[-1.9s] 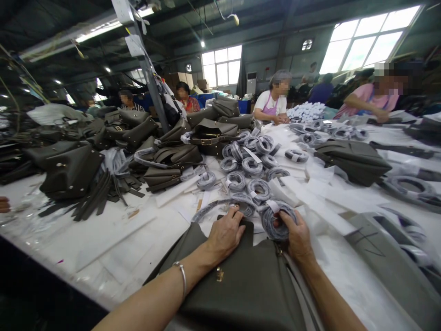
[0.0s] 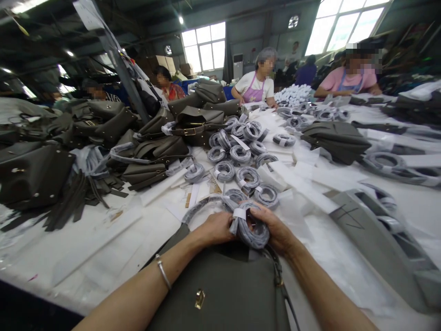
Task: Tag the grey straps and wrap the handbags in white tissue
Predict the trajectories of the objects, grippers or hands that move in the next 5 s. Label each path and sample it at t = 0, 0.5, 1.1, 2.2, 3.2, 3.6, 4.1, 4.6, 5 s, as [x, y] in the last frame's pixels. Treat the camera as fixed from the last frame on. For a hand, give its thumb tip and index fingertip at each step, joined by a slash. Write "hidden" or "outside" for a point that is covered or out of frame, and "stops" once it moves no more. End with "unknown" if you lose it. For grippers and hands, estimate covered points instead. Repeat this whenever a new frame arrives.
coiled grey strap: [251, 225] [264, 214] [271, 214] [265, 220] [263, 227] stops
left hand: [246, 236]/[243, 231] [243, 220]/[246, 203] [231, 222]/[235, 221] [231, 220]/[233, 221] [234, 216]/[230, 219] [235, 219]/[234, 221] [238, 219]/[238, 224] [233, 214]/[232, 224] [237, 224]/[239, 221]
right hand: [253, 209]/[246, 205] [264, 200]/[260, 200] [267, 201]/[263, 197] [258, 207]/[256, 202] [253, 220]/[251, 228] [231, 278]/[230, 278] [240, 213]/[236, 214] [235, 223]/[237, 224] [234, 227]/[242, 230]

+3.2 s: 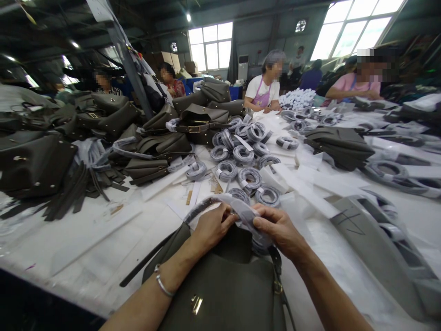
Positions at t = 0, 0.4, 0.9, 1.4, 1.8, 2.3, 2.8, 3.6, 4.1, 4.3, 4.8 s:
olive green handbag: [210, 291] [210, 290] [211, 286] [211, 286] [210, 283] [211, 282] [212, 285] [212, 275] [216, 267] [217, 261] [212, 285]
coiled grey strap: [262, 235] [262, 235] [262, 235] [262, 235] [262, 235] [262, 235] [262, 235] [262, 235] [262, 235] [262, 235] [270, 228]
left hand: [234, 215]/[230, 218] [236, 219]/[234, 220] [239, 218]/[238, 223] [234, 213]/[232, 223] [238, 223]/[240, 221] [232, 225]/[232, 222] [236, 222]/[233, 235] [235, 233]/[237, 238] [232, 231]/[239, 234] [234, 230]/[241, 232] [231, 237]/[227, 237]
right hand: [255, 220]/[252, 228] [231, 276]/[229, 277] [241, 213]/[236, 213] [235, 222]/[238, 224] [234, 226]/[242, 230] [241, 218]/[240, 229] [249, 212]/[245, 221] [231, 238]/[229, 232] [231, 245]/[235, 240] [239, 229]/[242, 230] [268, 217]/[266, 215]

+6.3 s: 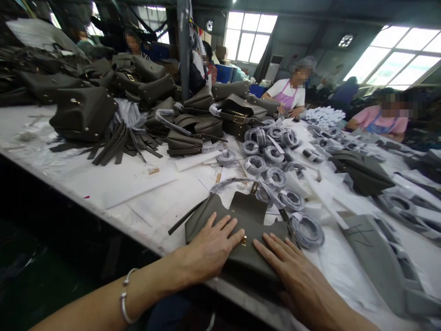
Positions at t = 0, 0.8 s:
left hand: [228, 252]/[244, 232] [236, 275]/[252, 238]
right hand: [278, 276]/[254, 241] [249, 267]/[248, 221]

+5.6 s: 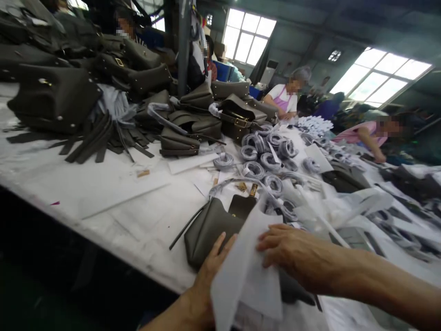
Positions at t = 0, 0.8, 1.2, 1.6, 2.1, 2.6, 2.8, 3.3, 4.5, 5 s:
white tissue sheet: [248, 262] [233, 226] [240, 237] [244, 235] [249, 242] [253, 239] [248, 240] [247, 240] [247, 255] [245, 251]
left hand: [251, 283]/[255, 255] [239, 283]/[248, 267] [235, 281]/[244, 276] [237, 280]/[246, 267] [255, 309]/[265, 295] [241, 269]/[246, 261] [241, 271]/[240, 267] [239, 270]/[242, 266] [237, 234]/[242, 228] [241, 225]/[236, 222]
right hand: [284, 261]/[261, 272] [259, 282]/[242, 268] [250, 292]/[241, 273] [271, 269]/[250, 256] [263, 287]/[239, 261] [252, 252]/[248, 257] [248, 254]/[245, 257] [247, 257]/[244, 264] [249, 244]/[250, 252] [245, 231]/[248, 234]

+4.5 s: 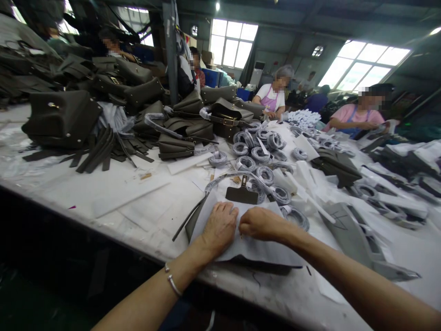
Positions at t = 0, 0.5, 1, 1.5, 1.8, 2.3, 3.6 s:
left hand: [233, 219]/[237, 214] [235, 211]/[232, 209] [230, 205]/[227, 203] [236, 206]/[230, 209] [237, 207]/[231, 208] [224, 200]/[228, 201] [239, 248]/[246, 241]
right hand: [243, 225]/[245, 231] [239, 215]/[243, 219] [240, 210]/[248, 216] [246, 209]/[253, 219] [250, 201]/[260, 193] [255, 214]/[251, 211] [245, 231]/[242, 231]

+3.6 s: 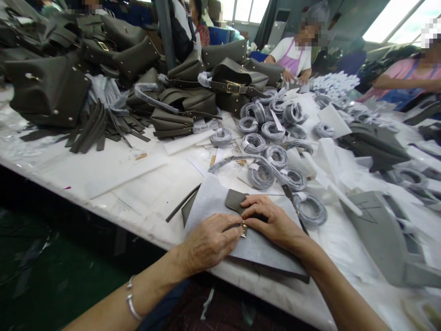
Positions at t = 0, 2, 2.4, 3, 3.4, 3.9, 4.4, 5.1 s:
olive green handbag: [244, 230] [246, 221] stops
white foam strip: hidden [337, 153] [337, 153] [250, 221] [240, 220] [245, 220] [245, 219] [248, 225]
thin translucent tissue strip: hidden hidden hidden [294, 196] [287, 207] [277, 195] stops
right hand: [246, 220]/[242, 220] [319, 181]/[319, 174] [339, 176]/[346, 159] [249, 203]/[245, 206] [240, 210]/[238, 202] [260, 211]/[255, 197] [273, 241]/[262, 223] [271, 246]/[258, 228]

